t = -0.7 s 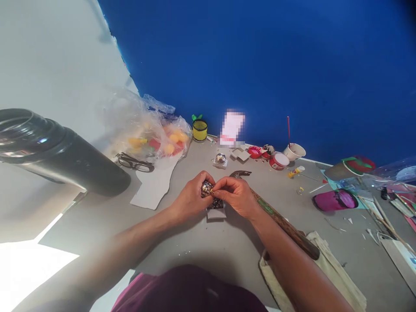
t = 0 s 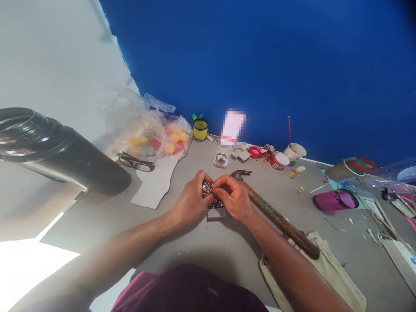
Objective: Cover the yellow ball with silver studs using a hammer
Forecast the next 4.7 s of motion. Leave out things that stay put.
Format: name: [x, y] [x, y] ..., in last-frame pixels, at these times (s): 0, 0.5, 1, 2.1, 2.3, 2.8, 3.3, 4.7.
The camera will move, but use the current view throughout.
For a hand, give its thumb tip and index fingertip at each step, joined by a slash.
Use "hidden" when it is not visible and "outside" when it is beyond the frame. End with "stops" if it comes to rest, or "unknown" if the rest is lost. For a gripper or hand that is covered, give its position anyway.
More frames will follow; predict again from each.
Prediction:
yellow ball with silver studs: [207, 188] [207, 189] [206, 187] [205, 182] [203, 181] [204, 181] [205, 184] [200, 181]
claw hammer with wooden handle: [266, 207] [266, 207] [266, 207] [254, 187] [251, 177] [257, 176] [244, 181] [248, 181]
left hand: [212, 194]/[210, 188] [215, 195]/[211, 189] [211, 193]/[208, 187] [217, 191]/[212, 180] [212, 189]/[210, 181] [213, 191]/[211, 181] [214, 193]/[215, 175] [202, 165]/[205, 179]
right hand: [212, 190]/[214, 191] [212, 192]/[215, 193] [211, 190]/[213, 191] [244, 191]/[247, 187] [248, 183]/[250, 185] [242, 183]/[248, 190] [239, 188]/[251, 193] [240, 178]/[241, 176]

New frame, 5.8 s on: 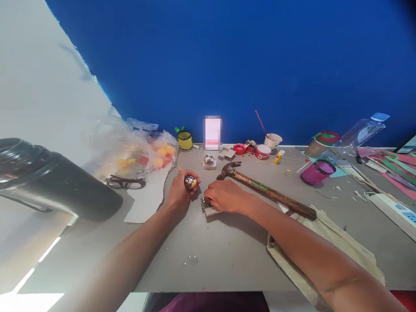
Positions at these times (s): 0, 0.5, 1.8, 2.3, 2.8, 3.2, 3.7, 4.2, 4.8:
yellow ball with silver studs: [190, 182] [191, 183] [196, 186] [196, 188] [196, 188] [197, 187] [198, 186] [191, 184] [190, 184]
claw hammer with wooden handle: [261, 188] [261, 188] [261, 188] [261, 188] [261, 188] [261, 188] [261, 188] [234, 174] [224, 167]
left hand: [183, 164]/[195, 179] [185, 164]/[194, 179] [194, 170]/[200, 186] [196, 172]/[200, 186] [196, 174]/[200, 185] [195, 175]/[199, 185] [194, 176]/[197, 184] [187, 169]/[194, 179] [185, 170]/[192, 179]
right hand: [211, 199]/[211, 204] [209, 195]/[205, 201] [199, 187]/[202, 188] [198, 189]/[202, 190] [198, 188]/[201, 190] [198, 190]/[201, 191] [193, 187]/[200, 188] [227, 178]/[233, 175] [223, 173]/[227, 175]

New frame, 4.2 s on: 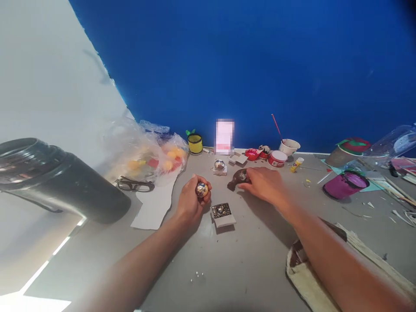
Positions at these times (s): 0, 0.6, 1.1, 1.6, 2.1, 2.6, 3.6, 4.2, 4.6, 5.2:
claw hammer with wooden handle: [247, 180] [239, 173] [233, 179] [250, 185] [273, 205] stops
silver stud: hidden hidden hidden hidden hidden hidden [216, 202] [219, 201] [215, 190] [211, 194]
left hand: [198, 173]/[204, 185] [195, 174]/[202, 185] [196, 175]/[201, 185] [196, 172]/[205, 181] [203, 175]/[208, 182] [201, 175]/[207, 182] [202, 174]/[207, 181] [204, 175]/[210, 182] [206, 175]/[211, 187] [205, 178]/[211, 191]
right hand: [239, 185]/[246, 182] [236, 180]/[242, 182] [232, 181]/[232, 183] [245, 192]/[248, 189] [221, 212]/[220, 213] [221, 210]/[222, 215] [218, 205]/[219, 208] [220, 202]/[219, 202] [215, 191]/[216, 191] [210, 196]/[213, 195]

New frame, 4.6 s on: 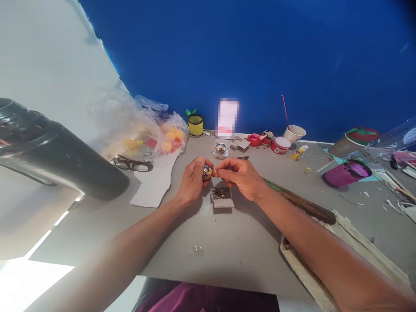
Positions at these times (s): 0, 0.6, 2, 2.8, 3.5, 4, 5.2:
claw hammer with wooden handle: [276, 187] [276, 187] [276, 187] [276, 187] [248, 173] [236, 164] [254, 152]
left hand: [207, 156]/[211, 169] [206, 159]/[212, 173] [206, 160]/[210, 173] [213, 162]/[211, 175] [196, 150]/[207, 166] [196, 152]/[202, 167] [215, 162]/[221, 161]
right hand: [216, 172]/[216, 172] [211, 177]/[213, 177] [211, 177]/[214, 177] [207, 182]/[216, 173] [248, 180]/[251, 175] [232, 167]/[232, 166] [244, 158]/[255, 161]

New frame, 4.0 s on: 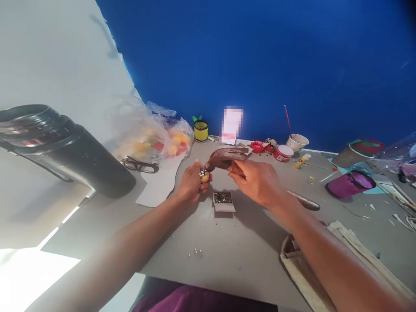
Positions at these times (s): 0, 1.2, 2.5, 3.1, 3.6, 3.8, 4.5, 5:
yellow ball with silver studs: [204, 176] [216, 172] [214, 167] [216, 164] [210, 164] [213, 165] [216, 173] [216, 179]
claw hammer with wooden handle: [238, 169] [257, 158] [288, 187] stops
silver stud: hidden hidden hidden hidden hidden [219, 179] [224, 171] [221, 178]
left hand: [201, 157]/[206, 170] [218, 166]/[224, 165] [221, 175]/[216, 162] [221, 174]/[220, 158] [209, 163]/[216, 155] [216, 169]/[216, 160] [222, 181]/[223, 168] [224, 184]/[226, 179]
right hand: [234, 172]/[235, 171] [246, 164]/[257, 167] [228, 186]/[231, 189] [224, 197]/[224, 202] [221, 188]/[221, 195] [224, 176]/[221, 182] [227, 174]/[226, 173] [222, 180]/[222, 179]

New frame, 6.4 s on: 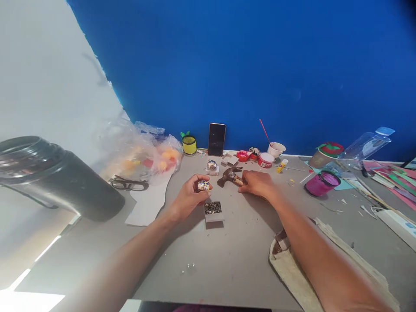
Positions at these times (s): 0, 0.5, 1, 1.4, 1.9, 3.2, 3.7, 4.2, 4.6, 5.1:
yellow ball with silver studs: [203, 185] [199, 182] [200, 184] [202, 184] [198, 181] [195, 183] stops
claw hammer with wooden handle: [242, 183] [236, 163] [231, 172] [228, 170] [242, 161] [255, 198] stops
left hand: [213, 194]/[209, 182] [208, 182]/[206, 180] [210, 183]/[209, 181] [210, 187]/[209, 181] [205, 190]/[206, 172] [199, 193]/[202, 179] [198, 193]/[201, 179] [197, 195]/[201, 181] [195, 194]/[198, 179] [198, 195]/[201, 181]
right hand: [239, 188]/[243, 182] [235, 170]/[234, 166] [231, 173]/[227, 169] [229, 175]/[223, 166] [239, 170]/[241, 168] [215, 207]/[210, 210] [211, 201]/[211, 203] [224, 133]/[231, 141] [219, 130]/[228, 135] [217, 202]/[221, 199]

